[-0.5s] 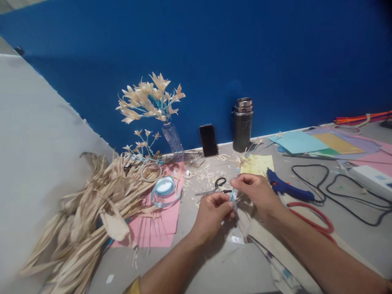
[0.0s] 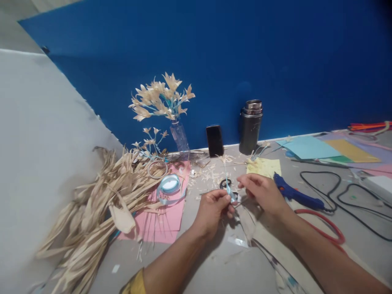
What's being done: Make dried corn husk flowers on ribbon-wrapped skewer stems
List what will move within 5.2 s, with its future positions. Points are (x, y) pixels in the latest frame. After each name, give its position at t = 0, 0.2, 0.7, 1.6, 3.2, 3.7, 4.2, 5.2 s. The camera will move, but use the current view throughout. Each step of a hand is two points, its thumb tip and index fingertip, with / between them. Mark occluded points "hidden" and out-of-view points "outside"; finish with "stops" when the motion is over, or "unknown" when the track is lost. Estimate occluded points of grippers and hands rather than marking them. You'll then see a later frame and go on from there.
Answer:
single corn husk flower on blue ribbon-wrapped stem: (227, 176) (223, 172) (223, 173) (244, 165) (251, 165) stops
blue hot glue gun: (294, 194) (294, 194) (294, 194) (295, 194) (314, 186) (290, 192) (289, 192) (287, 193)
left hand: (235, 196)/(233, 198) (232, 194)/(230, 197) (230, 194)/(227, 197) (246, 184)/(241, 187) (253, 181)/(250, 183) (253, 185)/(247, 185) (250, 185)/(245, 188) (250, 189)/(245, 191)
right hand: (237, 178)/(238, 187) (229, 193)/(231, 197) (230, 194)/(234, 203) (304, 194)/(300, 197) (321, 187)/(306, 197) (291, 196)/(296, 215) (289, 197)/(285, 208) (287, 200)/(293, 217)

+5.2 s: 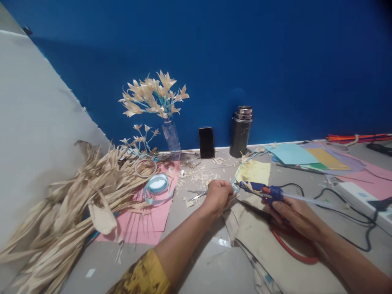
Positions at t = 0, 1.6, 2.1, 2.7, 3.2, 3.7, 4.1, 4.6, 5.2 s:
single corn husk flower on blue ribbon-wrapped stem: (239, 171) (237, 169) (236, 168) (248, 173) (258, 173) (259, 173) (261, 173) (265, 175) (265, 173)
blue hot glue gun: (269, 195) (268, 201) (278, 191) (269, 197) stops
left hand: (236, 191)/(231, 192) (230, 191)/(228, 191) (231, 190)/(227, 190) (238, 198)/(236, 194) (249, 205)/(244, 198) (250, 202)/(243, 196) (248, 205)/(242, 199) (257, 208)/(245, 205) (257, 204)/(244, 198)
right hand: (269, 202)/(274, 218) (272, 209)/(273, 216) (280, 197)/(274, 195) (249, 174)/(249, 182) (255, 175)/(254, 177) (250, 180)/(252, 186) (254, 181)/(251, 183) (259, 182)/(257, 184) (259, 183)/(252, 181)

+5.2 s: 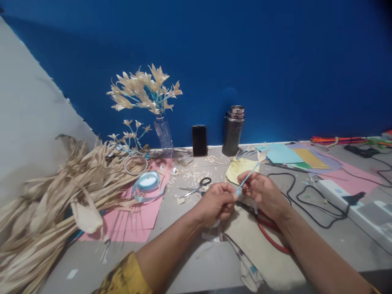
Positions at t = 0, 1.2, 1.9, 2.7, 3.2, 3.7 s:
single corn husk flower on blue ribbon-wrapped stem: (252, 170) (275, 164) (263, 165) (223, 170) (225, 169) (228, 167)
left hand: (244, 199)/(232, 195) (186, 189)/(180, 197) (215, 195)/(215, 198) (213, 196)/(218, 194) (224, 196)/(215, 196) (223, 195)/(216, 198)
right hand: (247, 180)/(241, 178) (264, 170)/(261, 172) (255, 170)/(253, 177) (216, 176)/(220, 185) (216, 178)/(217, 185) (219, 180)/(221, 185)

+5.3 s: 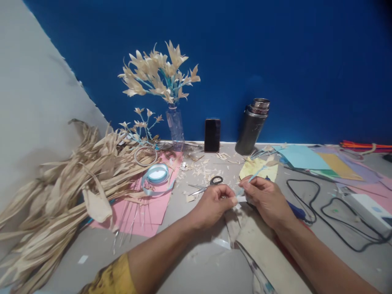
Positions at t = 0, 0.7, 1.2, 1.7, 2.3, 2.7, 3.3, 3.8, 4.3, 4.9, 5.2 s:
single corn husk flower on blue ribbon-wrapped stem: (258, 171) (308, 152) (292, 152) (274, 158) (239, 152) (214, 155) (195, 152) (208, 175) (197, 156) (220, 168) (196, 152)
left hand: (240, 202)/(234, 203) (215, 188)/(210, 199) (220, 185)/(209, 187) (207, 184)/(209, 187) (205, 177)/(205, 180) (221, 189)/(218, 194) (203, 175)/(204, 177) (204, 178)/(209, 182) (202, 176)/(204, 177) (217, 191)/(218, 198) (206, 178)/(207, 182)
right hand: (244, 182)/(246, 187) (293, 156)/(291, 162) (271, 163)/(274, 174) (262, 169)/(264, 178) (227, 166)/(238, 178) (221, 173)/(225, 182) (225, 180)/(226, 180) (221, 190)/(215, 179) (220, 184)/(224, 198) (216, 191)/(213, 190) (219, 191)/(211, 197)

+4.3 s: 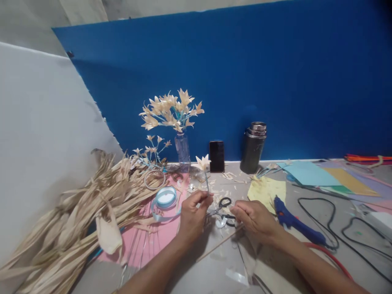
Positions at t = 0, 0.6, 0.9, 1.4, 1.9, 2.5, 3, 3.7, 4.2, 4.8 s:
single corn husk flower on blue ribbon-wrapped stem: (206, 178) (229, 189) (205, 174) (216, 182) (219, 173) (205, 184) (211, 190) (209, 191) (204, 186) (205, 187)
sprig of corn husk flowers on blue stems: hidden hidden hidden hidden hidden hidden hidden hidden (276, 168) (264, 169)
left hand: (212, 198)/(214, 199) (228, 214)/(230, 222) (216, 200)/(218, 204) (222, 207)/(224, 208) (231, 213)/(237, 218) (213, 193)/(216, 195) (227, 199)/(229, 213) (216, 190)/(222, 199) (218, 192)/(215, 201) (218, 192)/(214, 203)
right hand: (230, 206)/(236, 222) (227, 214)/(224, 213) (229, 213)/(223, 221) (230, 209)/(231, 218) (226, 212)/(229, 218) (222, 222)/(227, 229) (242, 203)/(218, 210) (237, 196)/(235, 200) (253, 183)/(253, 191) (270, 170)/(266, 171)

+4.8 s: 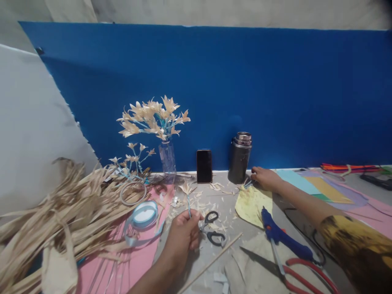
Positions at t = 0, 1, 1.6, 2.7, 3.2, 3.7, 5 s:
single corn husk flower on blue ribbon-wrapped stem: (189, 203) (192, 205) (191, 204) (176, 192) (71, 172) (178, 193) (202, 213)
sprig of corn husk flowers on blue stems: (251, 180) (262, 181) (290, 156) (192, 184) (99, 147) (196, 182) (206, 219)
left hand: (202, 209)/(199, 221) (206, 213)/(201, 223) (205, 211)/(201, 222) (193, 206)/(189, 215) (123, 190)/(117, 195) (198, 210)/(195, 218) (201, 228)/(200, 230)
right hand: (257, 181)/(254, 181) (266, 179)/(266, 180) (292, 155)/(288, 158) (200, 216)/(191, 198) (256, 196)/(254, 198) (196, 209)/(198, 208) (205, 225)/(210, 227)

